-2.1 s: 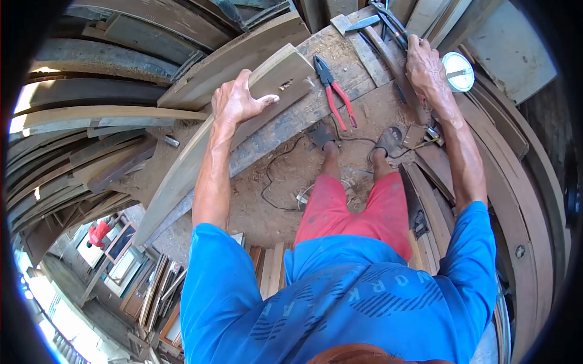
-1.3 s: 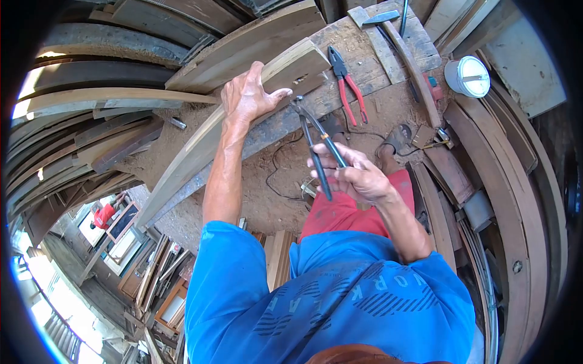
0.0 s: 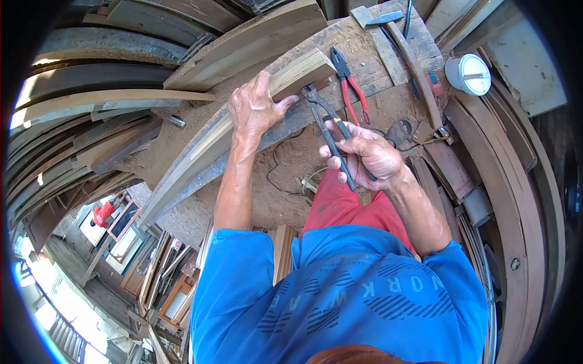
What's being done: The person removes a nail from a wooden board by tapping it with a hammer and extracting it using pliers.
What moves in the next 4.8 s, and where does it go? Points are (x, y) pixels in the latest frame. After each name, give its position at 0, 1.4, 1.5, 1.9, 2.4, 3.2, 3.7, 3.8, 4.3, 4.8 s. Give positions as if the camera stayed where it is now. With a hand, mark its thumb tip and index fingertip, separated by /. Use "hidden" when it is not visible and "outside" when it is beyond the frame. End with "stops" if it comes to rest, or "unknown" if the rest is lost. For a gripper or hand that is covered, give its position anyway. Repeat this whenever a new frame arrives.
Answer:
long pale wooden board: (210, 146) (205, 145) (205, 145) (202, 144) (203, 148) (201, 153) (203, 159) (205, 159) (196, 147) (198, 146)
black long-handled pincers: (332, 127) (330, 127) (328, 126) (317, 127) (320, 129) (319, 128) (326, 129) (329, 131) (319, 126) (341, 138)
left hand: (296, 100)/(269, 77) (295, 100)/(269, 80) (294, 100)/(268, 79) (294, 97)/(268, 77) (294, 97)/(268, 78) (295, 100)/(269, 80) (295, 100)/(269, 81) (297, 102)/(271, 83) (286, 89)/(258, 63) (284, 92)/(260, 74)
right hand: (340, 139)/(330, 134) (332, 129)/(318, 137) (325, 132)/(316, 142) (308, 143)/(306, 148) (312, 144)/(308, 144) (316, 139)/(314, 135) (321, 141)/(320, 139) (321, 140)/(321, 145) (317, 133)/(321, 129) (336, 144)/(337, 138)

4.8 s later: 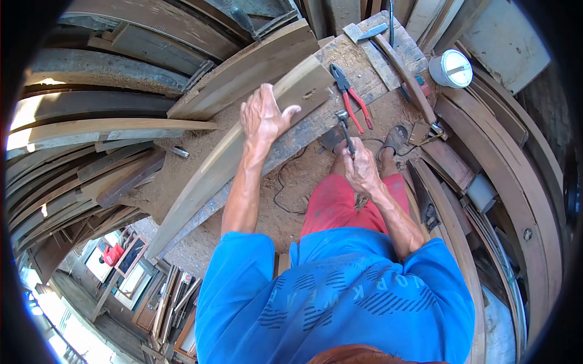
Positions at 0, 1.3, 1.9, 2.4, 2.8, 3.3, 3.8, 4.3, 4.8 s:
long pale wooden board: (219, 164) (255, 179) (257, 176) (227, 161) (216, 158) (236, 152) stops
black long-handled pincers: (350, 144) (393, 148) (389, 151) (393, 157) (392, 156) (385, 156) (371, 166) (374, 101) (357, 91)
small metal nail: hidden hidden hidden hidden hidden hidden (344, 135) (324, 139) (325, 137)
left hand: (294, 108)/(271, 93) (310, 156)/(317, 133) (308, 160)/(312, 130) (281, 124)/(262, 104) (278, 104)/(253, 88) (309, 111)/(296, 97) (336, 122)/(341, 123) (309, 130)/(318, 128) (327, 142)/(322, 127)
right hand: (346, 151)/(346, 145) (387, 157)/(386, 152) (384, 159)/(384, 154) (387, 165)/(388, 158) (385, 165)/(384, 158) (381, 164)/(380, 156) (371, 181)/(367, 163) (366, 120)/(376, 98) (352, 119)/(363, 90)

